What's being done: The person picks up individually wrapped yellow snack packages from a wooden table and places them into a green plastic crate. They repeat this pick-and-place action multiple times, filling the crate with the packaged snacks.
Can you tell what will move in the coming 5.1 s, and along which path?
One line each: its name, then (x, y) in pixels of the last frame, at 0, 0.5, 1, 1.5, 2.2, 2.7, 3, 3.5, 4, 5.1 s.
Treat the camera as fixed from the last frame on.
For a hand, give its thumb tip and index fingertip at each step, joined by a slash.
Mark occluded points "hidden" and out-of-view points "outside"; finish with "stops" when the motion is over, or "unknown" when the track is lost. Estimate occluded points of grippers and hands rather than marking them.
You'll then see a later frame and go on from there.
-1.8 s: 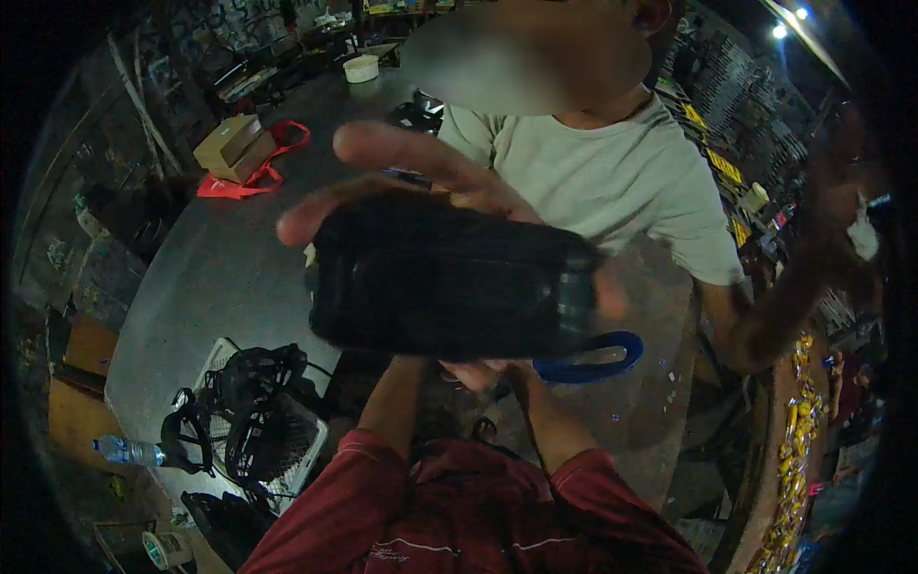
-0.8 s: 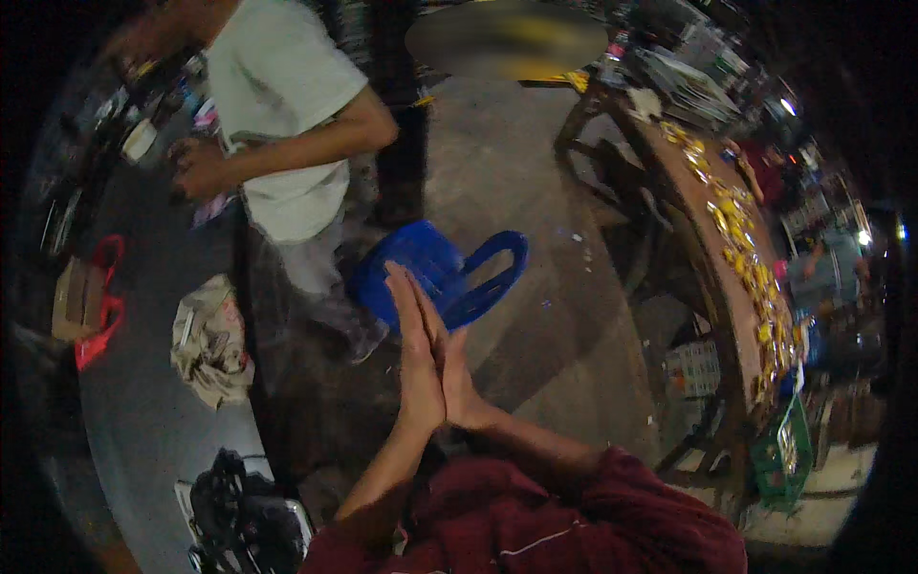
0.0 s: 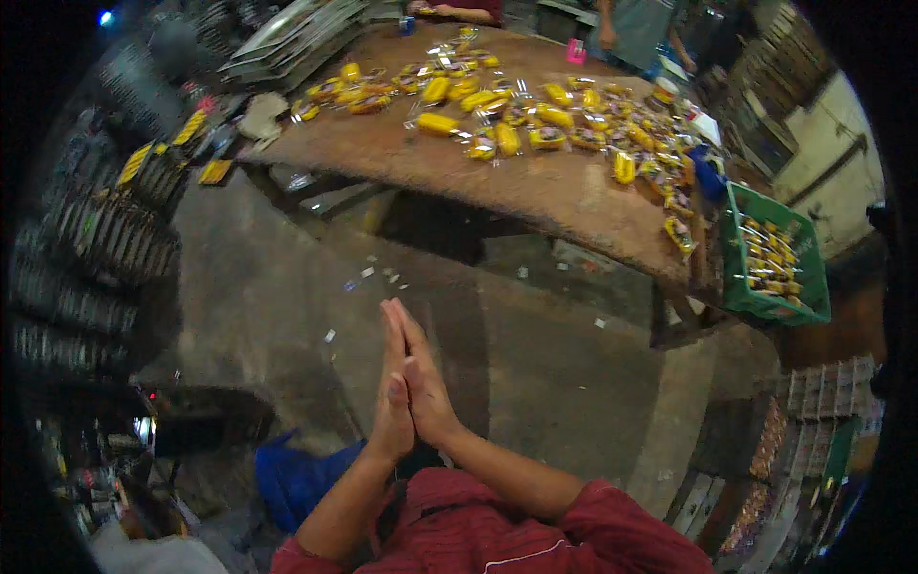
wrapped yellow bun: (624, 166) (624, 166) (631, 161) (623, 191) (634, 186) stops
wrapped yellow bun: hidden hidden hidden (608, 150) (578, 175) (593, 182) (602, 187) stops
wrapped yellow bun: hidden (545, 140) (545, 140) (545, 140) (545, 140) (545, 140) (545, 140) (544, 145) (564, 174) (574, 189)
wrapped yellow bun: hidden (553, 116) (553, 116) (553, 116) (553, 116) (553, 116) (553, 124) (596, 131) (590, 145) (590, 145)
left hand: (407, 393)/(387, 330) (466, 321)/(455, 328) (619, 187)/(605, 171) (598, 198)/(588, 189) (596, 193)/(600, 183) (611, 191)/(609, 181) (599, 199)/(604, 183) (560, 171)/(549, 155) (573, 187)/(556, 183) (578, 195)/(560, 185)
right hand: (407, 370)/(398, 320) (574, 325)/(571, 328) (658, 233)/(671, 231) (626, 158)/(634, 139) (600, 133)/(607, 126) (596, 145)/(607, 128) (560, 142)/(557, 123) (592, 134)/(589, 119) (552, 120)/(557, 102) (558, 104)/(561, 89)

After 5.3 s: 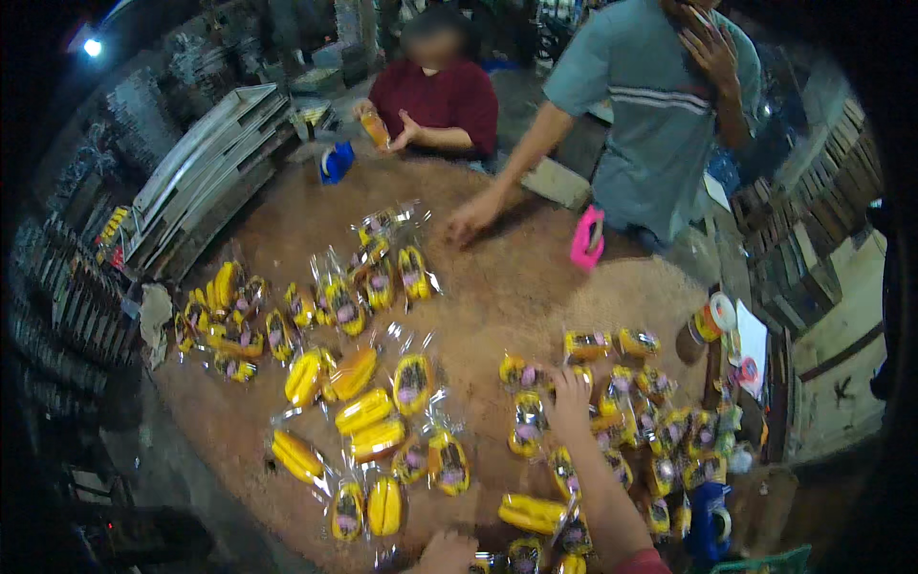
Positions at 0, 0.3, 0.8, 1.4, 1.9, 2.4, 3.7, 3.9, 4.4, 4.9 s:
wrapped yellow bun: (483, 563) (479, 566) (483, 553) outside outside outside outside outside outside outside
wrapped yellow bun: (534, 514) (534, 514) (534, 514) (534, 514) (534, 514) (518, 498) outside outside outside outside
wrapped yellow bun: (522, 373) (522, 373) (513, 366) (495, 411) (477, 453) (425, 567) (448, 570) (445, 568) (442, 562) (429, 542)
wrapped yellow bun: (526, 422) (526, 422) (526, 422) (517, 418) (568, 465) stops
left hand: outside/(471, 546) outside/(467, 553) (478, 568)/(464, 537) (519, 416)/(515, 392) (476, 464)/(483, 424) outside/(422, 566) outside/(440, 570) outside/(438, 567) outside/(433, 565) (428, 566)/(421, 535)
right hand: (536, 392)/(545, 372) (548, 404)/(557, 394) (520, 363)/(557, 351) outside (515, 557)/(545, 545) (515, 522)/(539, 496) outside outside outside outside

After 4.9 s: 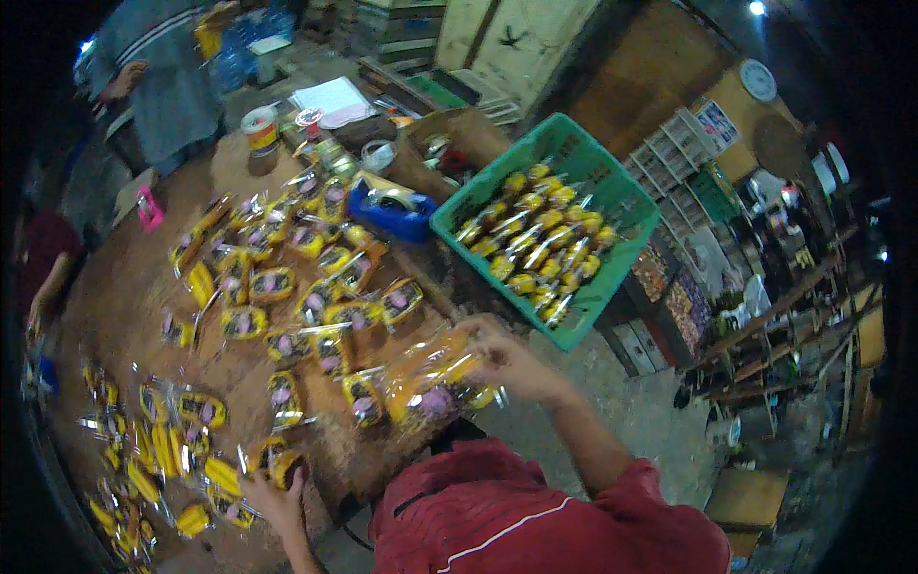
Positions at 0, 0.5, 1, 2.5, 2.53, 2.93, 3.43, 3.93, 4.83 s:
wrapped yellow bun: (427, 362) (637, 182) (632, 194) (627, 201) (627, 202) (627, 200) (602, 205) (601, 211) hidden
wrapped yellow bun: (430, 397) (628, 199) (621, 211) (623, 213) (624, 213) (621, 211) (595, 216) (594, 218) hidden
wrapped yellow bun: (275, 462) (306, 414) (308, 409) hidden hidden hidden hidden hidden (288, 422)
left hand: (296, 475)/(258, 465) (294, 426)/(255, 424) (301, 421)/(263, 419) (599, 241)/(595, 204) (601, 241)/(594, 202) (595, 247)/(584, 217) (586, 248)/(580, 220) (584, 249)/(577, 219) (409, 390)/(389, 387)
right hand: (472, 377)/(462, 350) (625, 211)/(632, 190) (622, 225)/(626, 205) (614, 232)/(624, 201) (615, 232)/(625, 200) (614, 228)/(623, 203) (592, 233)/(595, 206) (595, 225)/(594, 218) (520, 194)/(512, 180)

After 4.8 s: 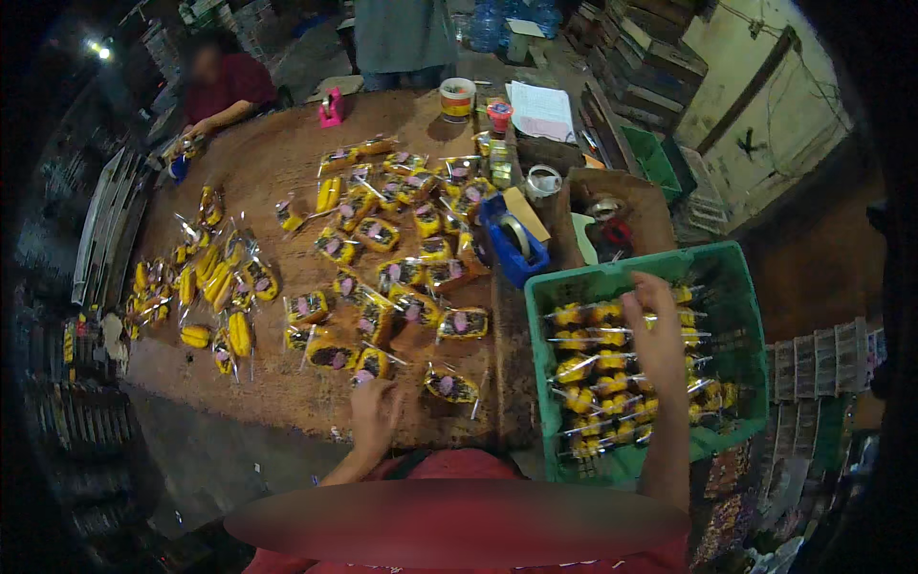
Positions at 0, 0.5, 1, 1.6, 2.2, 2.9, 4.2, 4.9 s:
wrapped yellow bun: (373, 367) (387, 373) (397, 387) (417, 333) (545, 338) (710, 366) hidden hidden
wrapped yellow bun: (450, 385) (450, 385) (459, 387) (397, 372) (521, 378) (740, 390) (709, 351) hidden
left hand: (404, 397)/(391, 381) (377, 385)/(355, 382) (394, 405)/(380, 386) (400, 348)/(408, 322) (543, 386)/(532, 306) (686, 338)/(683, 314) (662, 391)/(692, 360) (318, 349)/(314, 351)
right hand: (627, 305)/(634, 285) (491, 404)/(509, 399) (482, 383)/(503, 373) (437, 358)/(439, 320) (574, 397)/(612, 334) (733, 399)/(733, 378) (711, 362)/(739, 330) (373, 374)/(363, 344)

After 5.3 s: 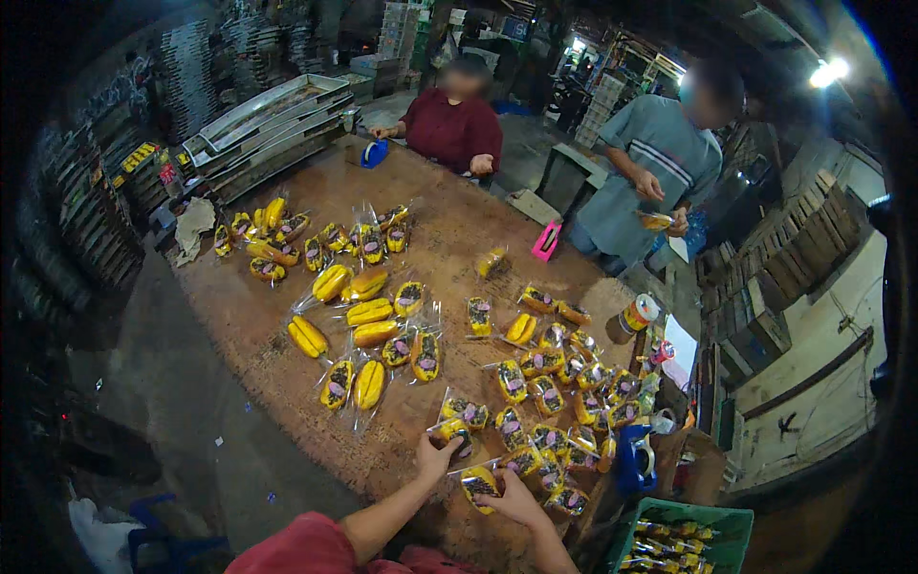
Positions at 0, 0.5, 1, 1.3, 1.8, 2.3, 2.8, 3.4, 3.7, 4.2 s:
wrapped yellow bun: (480, 488) (517, 453) (567, 462) (611, 515) (715, 554) (708, 573) (736, 564) (728, 535) (730, 531) (722, 527)
wrapped yellow bun: (452, 435) (493, 436) (545, 453) (602, 498) (712, 537) (720, 557) (742, 555) (735, 531) (737, 528) (728, 525)
left hand: (461, 441)/(437, 436) (496, 437)/(477, 417) (554, 492)/(543, 434) (581, 538)/(602, 477) (697, 551)/(701, 510) (692, 572)/(709, 543) (705, 548)/(717, 527) (682, 564)/(695, 544) (682, 563)/(694, 543) (676, 561)/(687, 544)
right hand: (474, 499)/(490, 479) (519, 458)/(533, 425) (564, 479)/(586, 449) (606, 531)/(640, 493) (711, 564)/(718, 533) outside/(708, 566) (733, 564)/(741, 566) (706, 542)/(728, 531) (708, 538)/(729, 528) (695, 538)/(717, 524)

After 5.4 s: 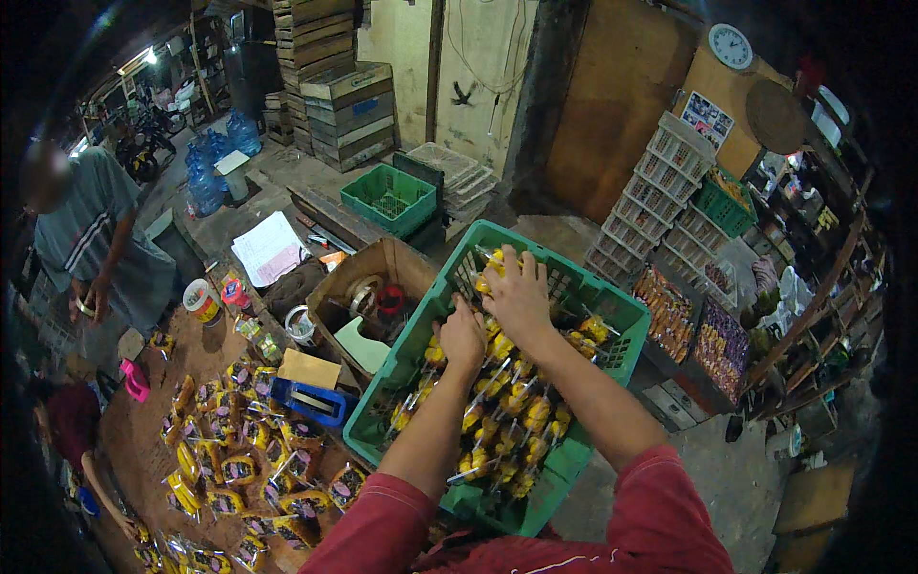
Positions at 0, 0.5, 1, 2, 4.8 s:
left hand: (478, 315)/(453, 293) (481, 317)/(454, 296) (479, 320)/(459, 299) (490, 344)/(471, 320) unknown

